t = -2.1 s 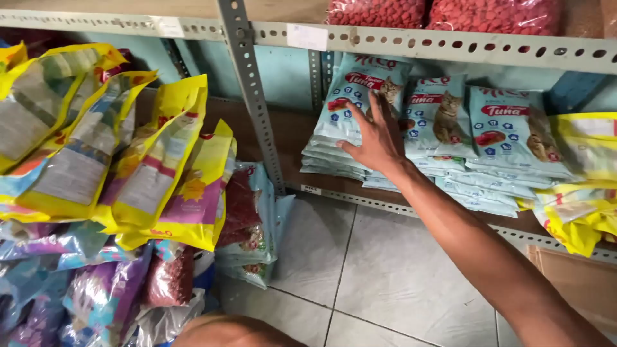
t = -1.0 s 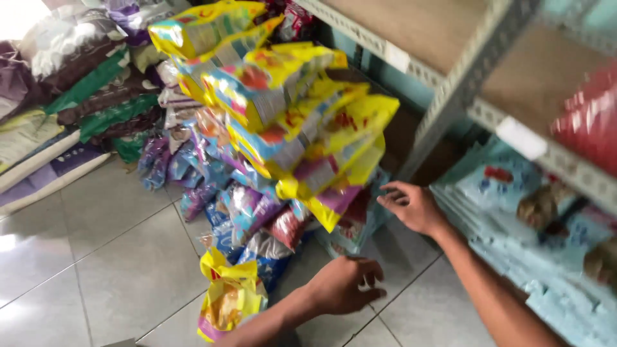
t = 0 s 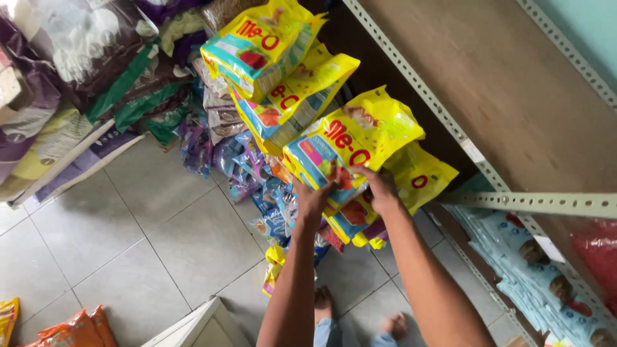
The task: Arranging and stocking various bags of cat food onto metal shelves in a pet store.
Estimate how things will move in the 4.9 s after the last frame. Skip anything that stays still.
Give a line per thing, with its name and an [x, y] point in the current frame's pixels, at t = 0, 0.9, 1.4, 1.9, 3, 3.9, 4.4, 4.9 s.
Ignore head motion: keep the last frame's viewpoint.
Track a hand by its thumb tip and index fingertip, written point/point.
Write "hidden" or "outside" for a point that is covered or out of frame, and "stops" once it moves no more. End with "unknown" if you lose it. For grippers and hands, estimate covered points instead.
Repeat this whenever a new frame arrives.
yellow Me-O ocean fish kitten food bag: [352, 143] outside hidden hidden hidden hidden hidden hidden
left hand: [344, 174]/[310, 166] outside/[445, 285] unknown

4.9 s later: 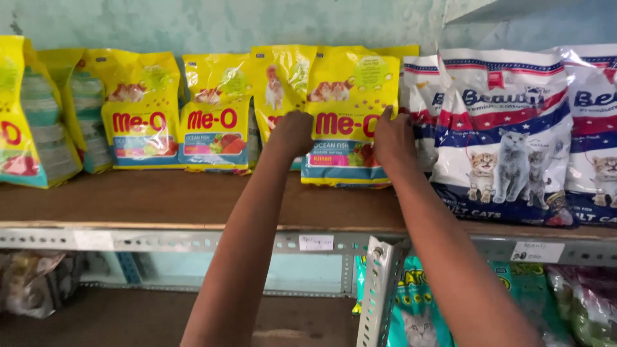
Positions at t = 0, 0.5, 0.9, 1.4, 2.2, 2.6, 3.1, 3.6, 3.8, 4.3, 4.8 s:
yellow Me-O ocean fish kitten food bag: [349, 120] [317, 145] stops
yellow Me-O ocean fish kitten food bag: hidden hidden hidden outside outside outside outside outside outside outside [190, 134]
left hand: [310, 144]/[312, 130] [310, 217]/[317, 207] outside/[303, 346] outside outside outside outside outside outside outside [149, 212]/[130, 153]
right hand: [377, 140]/[390, 112] [336, 213]/[342, 191] [346, 335]/[347, 322] outside outside outside outside outside outside outside [234, 174]/[260, 161]

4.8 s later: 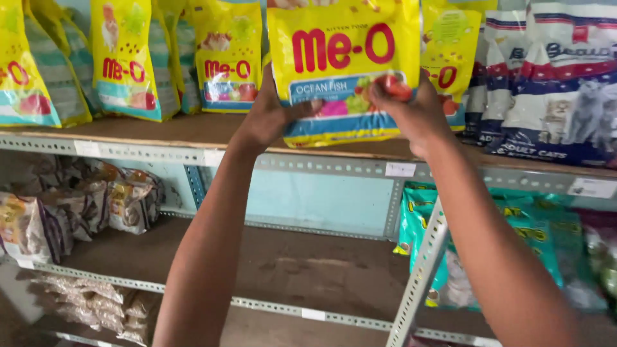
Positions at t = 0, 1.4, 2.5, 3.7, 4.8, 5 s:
yellow Me-O ocean fish kitten food bag: [344, 53] [341, 62] [335, 76] stops
left hand: [324, 107]/[300, 66] [330, 104]/[312, 59] [293, 238]/[295, 213] outside outside outside
right hand: [370, 89]/[384, 83] [346, 94]/[362, 71] [302, 226]/[306, 207] outside outside outside

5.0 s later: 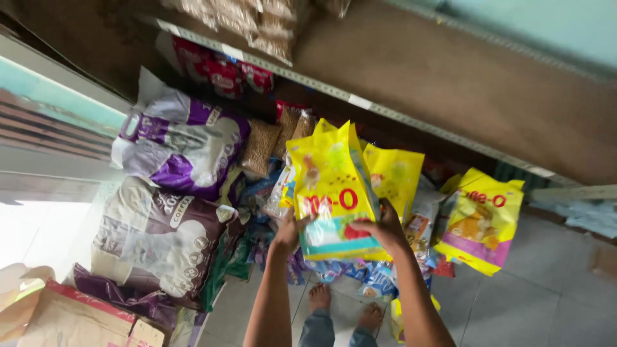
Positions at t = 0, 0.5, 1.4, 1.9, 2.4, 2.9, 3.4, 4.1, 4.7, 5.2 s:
left hand: [322, 214]/[317, 204] [464, 343]/[450, 275] unknown
right hand: [347, 222]/[370, 204] outside unknown

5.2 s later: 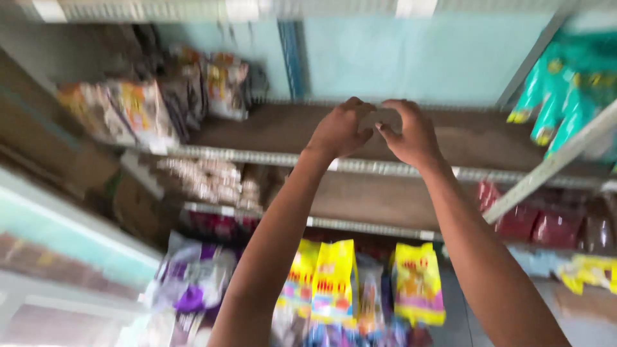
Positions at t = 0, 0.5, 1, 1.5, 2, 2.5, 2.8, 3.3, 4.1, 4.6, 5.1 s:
yellow Me-O ocean fish kitten food bag: [335, 281] [335, 281] [325, 277] [321, 275] [336, 263] [349, 248] [375, 201] outside outside outside outside
left hand: [369, 133]/[371, 111] [300, 302]/[302, 291] [306, 307]/[304, 299] [314, 294]/[311, 294] [322, 285]/[326, 271] [301, 286]/[312, 238] [332, 302]/[324, 221] [366, 106]/[340, 39] outside outside outside
right hand: [380, 127]/[384, 103] [328, 299]/[332, 292] [334, 295]/[344, 296] [328, 289]/[329, 290] [351, 280]/[354, 281] [359, 313]/[367, 277] [385, 273]/[405, 232] [402, 94]/[440, 57] outside outside outside

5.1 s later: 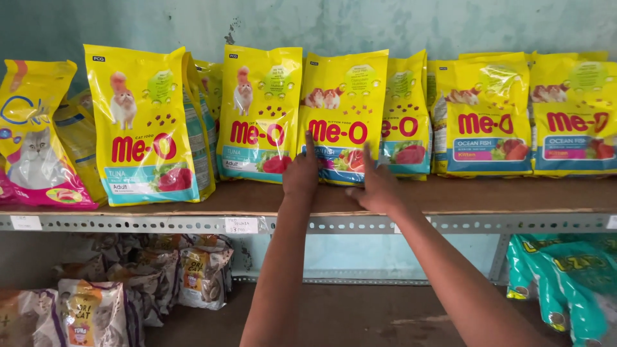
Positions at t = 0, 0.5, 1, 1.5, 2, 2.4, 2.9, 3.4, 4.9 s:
yellow Me-O ocean fish kitten food bag: outside outside outside outside outside outside outside outside [385, 232]
left hand: [319, 166]/[309, 134] [328, 180]/[323, 167] [327, 292]/[328, 265] outside outside outside outside outside [363, 322]/[336, 252]
right hand: [347, 193]/[366, 148] [342, 202]/[356, 201] [354, 260]/[354, 241] outside outside outside outside outside [405, 319]/[434, 264]

